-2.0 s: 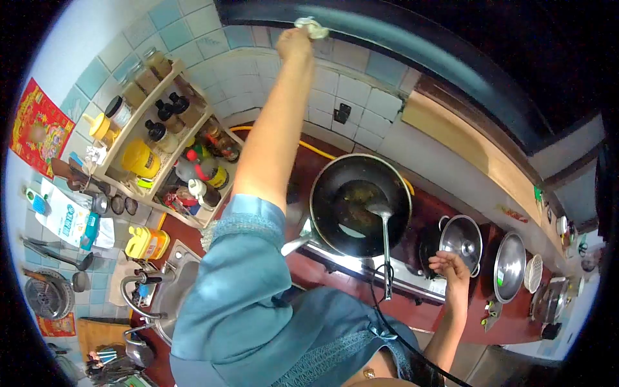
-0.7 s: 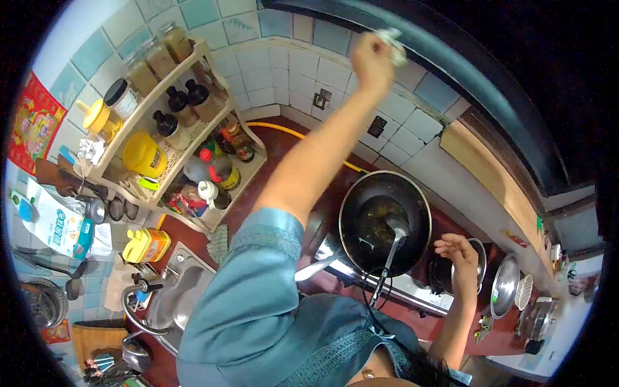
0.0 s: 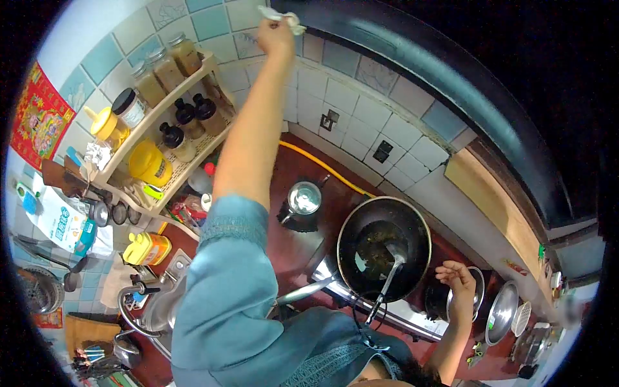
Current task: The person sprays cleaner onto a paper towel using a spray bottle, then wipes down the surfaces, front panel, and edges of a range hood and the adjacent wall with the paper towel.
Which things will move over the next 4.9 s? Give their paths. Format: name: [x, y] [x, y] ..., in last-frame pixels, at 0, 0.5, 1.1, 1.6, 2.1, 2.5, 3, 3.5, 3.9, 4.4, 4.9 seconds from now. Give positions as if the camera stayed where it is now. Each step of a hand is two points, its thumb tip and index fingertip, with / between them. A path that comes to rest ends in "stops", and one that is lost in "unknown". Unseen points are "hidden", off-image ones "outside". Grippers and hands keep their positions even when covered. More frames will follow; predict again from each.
crumpled white paper towel: [284, 19] [472, 142] [493, 281] [520, 245] [542, 191] [521, 149] [555, 208] [571, 230] [551, 214] [461, 82] [453, 70]
left hand: [286, 22]/[281, 23] [467, 150]/[466, 133] [480, 291]/[488, 287] [510, 249]/[514, 244] [534, 194]/[534, 188] [519, 154]/[517, 150] [550, 212]/[552, 208] [567, 231]/[570, 232] [541, 216]/[545, 215] [450, 81]/[451, 75] [438, 71]/[444, 66]
right hand: [453, 270]/[446, 264] [460, 275]/[457, 262] [485, 285]/[487, 273] [490, 314]/[489, 307] [488, 330]/[487, 327] [490, 328]/[488, 324] [486, 336]/[485, 332] [485, 336]/[483, 332] [483, 336]/[481, 331] [469, 327]/[466, 324] [457, 315]/[452, 312]

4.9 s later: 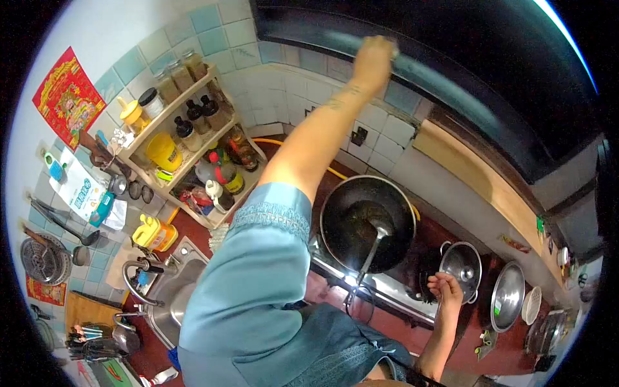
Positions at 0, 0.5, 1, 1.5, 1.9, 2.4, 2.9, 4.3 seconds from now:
crumpled white paper towel: [393, 49] [393, 75] [393, 97] [392, 117] [401, 136] [406, 126] [413, 170] [388, 132]
left hand: [380, 53]/[384, 48] [269, 25]/[268, 27] [324, 50]/[320, 46] [392, 125]/[389, 120] [399, 138]/[396, 138] [403, 132]/[400, 130] [413, 166]/[412, 166] [389, 134]/[388, 134]
right hand: [443, 279]/[438, 276] [416, 248]/[410, 247] [418, 264]/[411, 261] [434, 303]/[428, 299] [435, 283]/[430, 279] [425, 242]/[419, 239] [429, 252]/[422, 249] [444, 257]/[439, 254]

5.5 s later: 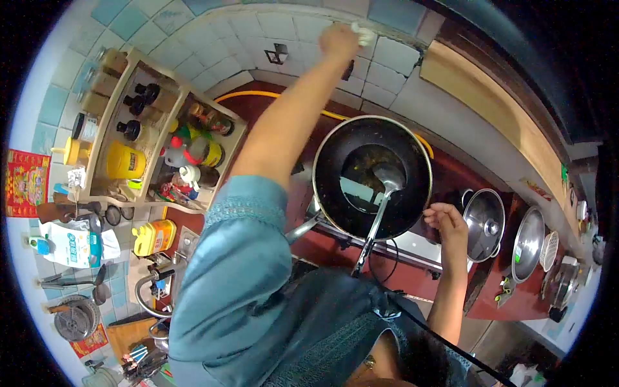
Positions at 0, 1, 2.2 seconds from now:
crumpled white paper towel: [362, 36] [331, 53] [286, 323]
left hand: [353, 36]/[352, 35] [315, 48]/[308, 49] [287, 325]/[288, 324]
right hand: [440, 211]/[433, 207] [435, 220]/[427, 219] [358, 325]/[355, 325]

